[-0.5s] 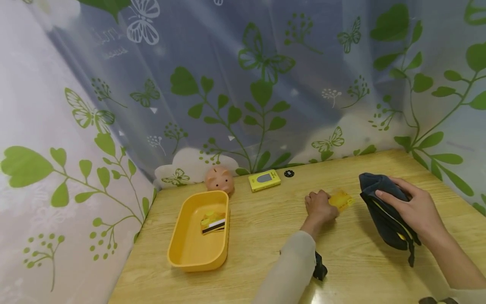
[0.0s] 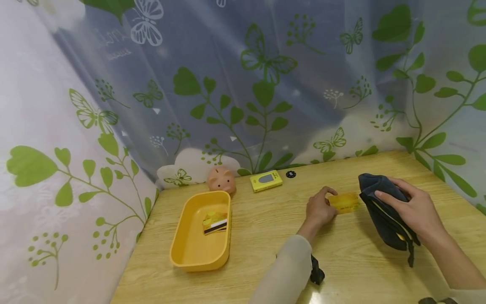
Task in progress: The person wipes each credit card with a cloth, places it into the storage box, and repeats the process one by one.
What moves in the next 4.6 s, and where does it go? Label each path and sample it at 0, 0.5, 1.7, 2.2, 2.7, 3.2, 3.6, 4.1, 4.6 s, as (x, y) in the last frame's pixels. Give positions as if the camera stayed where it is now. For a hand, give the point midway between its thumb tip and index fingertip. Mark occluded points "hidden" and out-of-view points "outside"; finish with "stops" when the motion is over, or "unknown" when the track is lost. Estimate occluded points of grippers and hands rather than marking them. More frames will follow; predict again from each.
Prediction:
yellow credit card: (344, 203) (338, 197) (296, 195) (291, 195) (286, 194) (281, 194) (284, 192) (285, 190) (280, 194)
dark blue cloth pouch: (387, 213) (384, 213) (324, 212) (308, 215) (306, 215) (310, 214) (316, 211) (325, 205) (312, 210)
left hand: (332, 200) (325, 194) (297, 191) (286, 193) (283, 192) (282, 191) (278, 190) (275, 189) (279, 192)
right hand: (375, 183) (371, 182) (311, 185) (294, 188) (293, 189) (296, 188) (303, 184) (312, 177) (298, 184)

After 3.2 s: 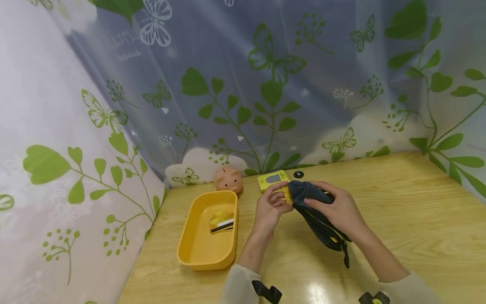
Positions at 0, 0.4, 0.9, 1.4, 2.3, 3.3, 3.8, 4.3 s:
dark blue cloth pouch: (318, 215) (324, 212) (334, 207) (320, 212) (311, 221) (318, 216) (327, 212) (340, 204)
right hand: (304, 189) (311, 185) (321, 178) (306, 185) (296, 195) (303, 191) (312, 186) (326, 178)

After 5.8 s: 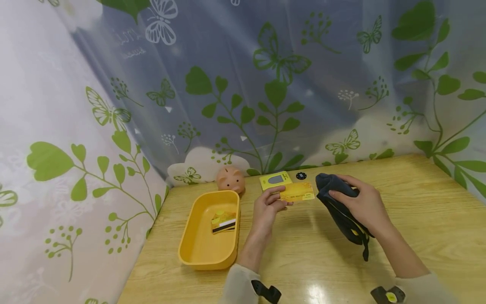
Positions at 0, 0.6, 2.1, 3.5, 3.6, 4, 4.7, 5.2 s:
yellow credit card: (297, 192) (295, 192) hidden (307, 187) (307, 187) (294, 192) (298, 191) (295, 195)
dark blue cloth pouch: (342, 209) (345, 204) (318, 220) (312, 222) (313, 222) (327, 213) (341, 201) (317, 217)
right hand: (327, 181) (332, 176) (302, 194) (297, 196) (298, 196) (313, 187) (329, 176) (301, 193)

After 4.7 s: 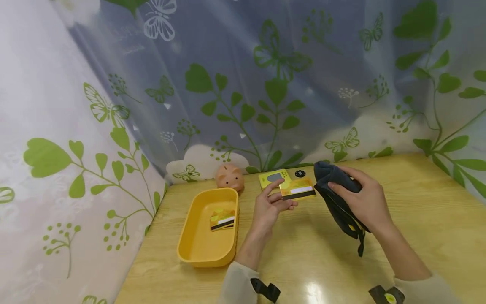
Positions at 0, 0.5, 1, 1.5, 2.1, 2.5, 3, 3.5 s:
yellow credit card: (297, 189) (294, 193) (291, 197) (275, 183) (237, 192) (219, 200) (214, 209) (220, 217)
dark blue cloth pouch: (340, 199) (316, 215) (323, 217) (359, 214) (392, 222) (412, 232) (429, 230) (446, 229)
left hand: (286, 188) (292, 192) (290, 195) (263, 185) (229, 191) (212, 198) (207, 207) (214, 214)
right hand: (328, 174) (300, 192) (307, 193) (341, 188) (369, 195) (386, 202) unknown

